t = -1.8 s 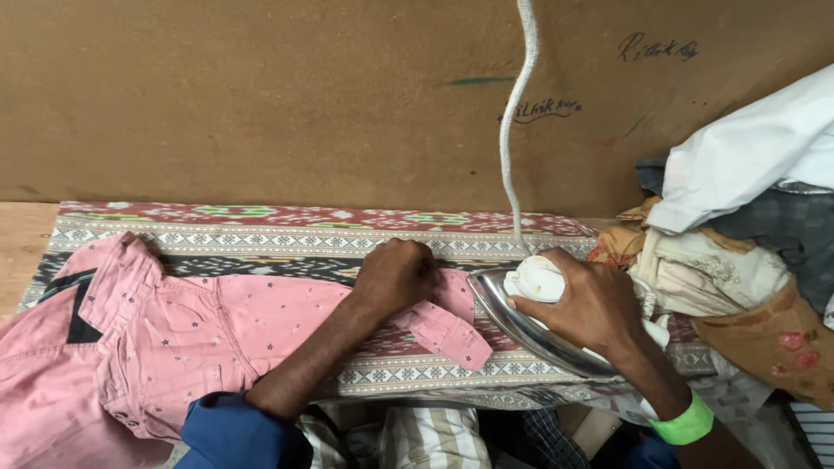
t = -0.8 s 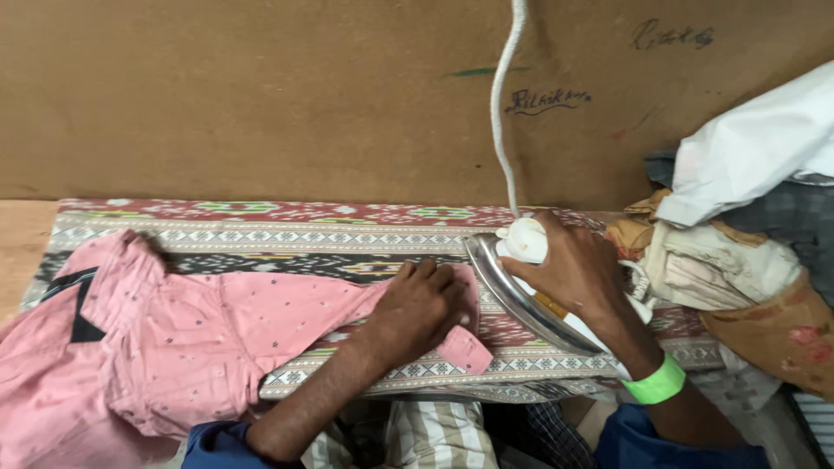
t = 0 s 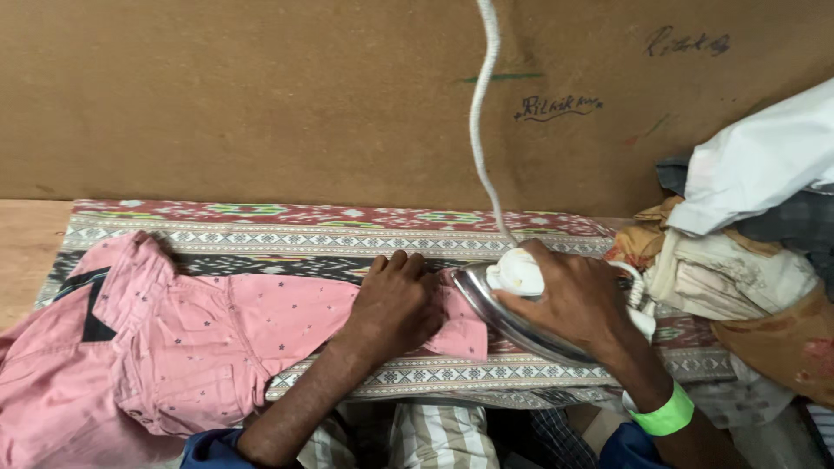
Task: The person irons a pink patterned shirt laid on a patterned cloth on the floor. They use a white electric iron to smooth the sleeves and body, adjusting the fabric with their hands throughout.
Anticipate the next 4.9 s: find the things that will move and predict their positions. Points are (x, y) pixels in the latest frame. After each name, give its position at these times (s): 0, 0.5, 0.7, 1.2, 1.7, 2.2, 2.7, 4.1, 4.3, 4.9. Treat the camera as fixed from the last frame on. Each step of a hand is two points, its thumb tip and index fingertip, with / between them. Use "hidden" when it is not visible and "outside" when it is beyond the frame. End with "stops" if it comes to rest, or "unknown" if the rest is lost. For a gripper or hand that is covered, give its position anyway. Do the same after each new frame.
pink patterned shirt: (182, 349) (175, 355) (178, 358) (180, 360) (179, 357) (172, 352) (179, 351) (172, 362) (170, 367) (214, 401)
white electric iron: (545, 306) (531, 307) (533, 319) (530, 322) (528, 326) (518, 346) (526, 349) (571, 284) (585, 273) (585, 273)
left hand: (435, 313)/(430, 287) (443, 342)/(444, 315) (457, 381)/(448, 339) (438, 386)/(443, 361) (425, 417)/(434, 403) (430, 420)/(437, 407) (413, 369)/(424, 349) (110, 330)/(85, 326) (134, 308)/(85, 326) (228, 308)/(175, 286)
right hand: (497, 299)/(521, 245) (483, 303)/(501, 257) (488, 327)/(494, 275) (482, 325)/(490, 267) (480, 333)/(490, 282) (471, 368)/(475, 307) (478, 370)/(481, 314) (503, 277)/(514, 247) (432, 333)/(417, 286) (493, 371)/(486, 347)

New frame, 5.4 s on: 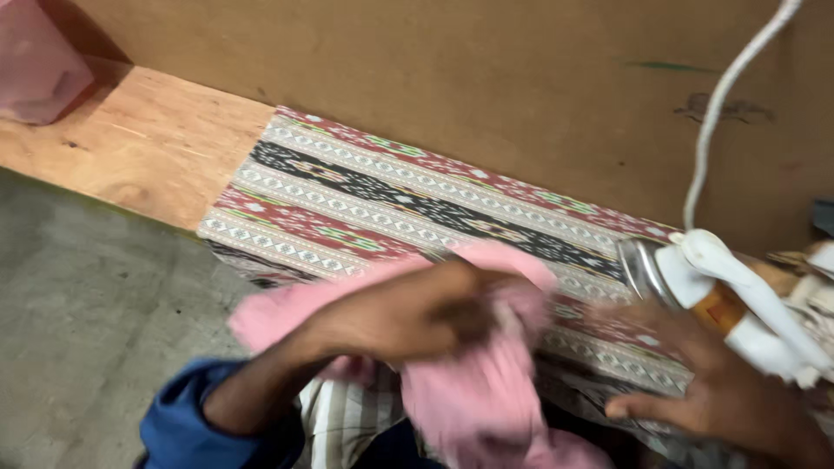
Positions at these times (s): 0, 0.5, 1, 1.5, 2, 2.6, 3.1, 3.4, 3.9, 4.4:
pink patterned shirt: (463, 371) (617, 415) (508, 269) (514, 274) (531, 267) (517, 256) (521, 222) (541, 254) (526, 258) (533, 251)
white electric iron: (717, 306) (717, 306) (717, 306) (717, 306) (736, 316) (775, 352) (543, 332) (517, 361) (397, 337) (374, 264)
left hand: (477, 334)/(525, 303) (526, 379)/(577, 313) (418, 189)/(409, 183) (418, 172)/(400, 169) (409, 242)/(386, 235) (374, 234)/(366, 216) (365, 242)/(369, 232) (451, 185)/(449, 153) (436, 168)/(414, 154) (420, 143)/(411, 136)
right hand: (593, 380)/(577, 331) (610, 116)/(615, 56) (534, 153)/(531, 96) (482, 219)/(487, 182) (704, 266)/(732, 265) (683, 263)/(701, 264) (576, 293)/(551, 296) (539, 343)/(529, 321) (423, 328)/(420, 313) (377, 252)/(385, 248)

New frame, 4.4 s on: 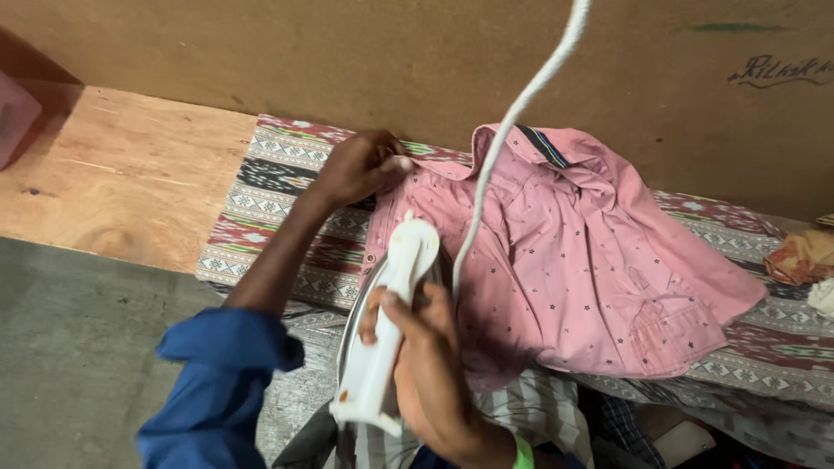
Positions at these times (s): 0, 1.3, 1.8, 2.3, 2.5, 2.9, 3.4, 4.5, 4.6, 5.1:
pink patterned shirt: (554, 254) (577, 270) (599, 257) (576, 251) (573, 255) (563, 254) (569, 250) (562, 259) stops
white electric iron: (391, 319) (429, 290) (419, 297) stops
left hand: (415, 159)/(403, 151) (435, 261)/(416, 264) (452, 176)/(459, 147) (455, 151)/(438, 150) (452, 139)/(432, 136) (440, 123)/(421, 119) (441, 128)/(415, 125) (433, 133)/(418, 125) (433, 133)/(416, 125) (435, 157)/(418, 136)
right hand: (391, 302)/(398, 290) (596, 304)/(621, 263) (532, 212)/(554, 151) (569, 272)/(555, 275) (613, 196)/(613, 177) (620, 160)/(634, 160) (545, 305)/(569, 303) (589, 318)/(611, 326) (600, 318)/(625, 325) (575, 316)/(584, 326)

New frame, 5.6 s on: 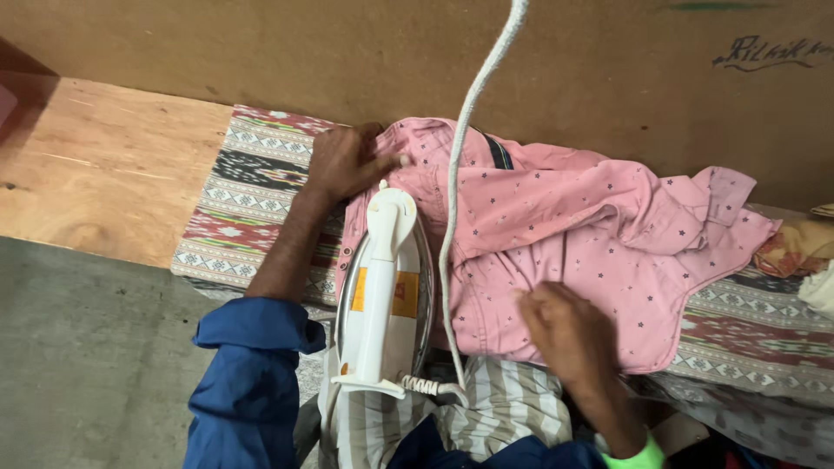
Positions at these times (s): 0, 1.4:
right hand: (523, 303)/(544, 318) (369, 284)/(389, 203)

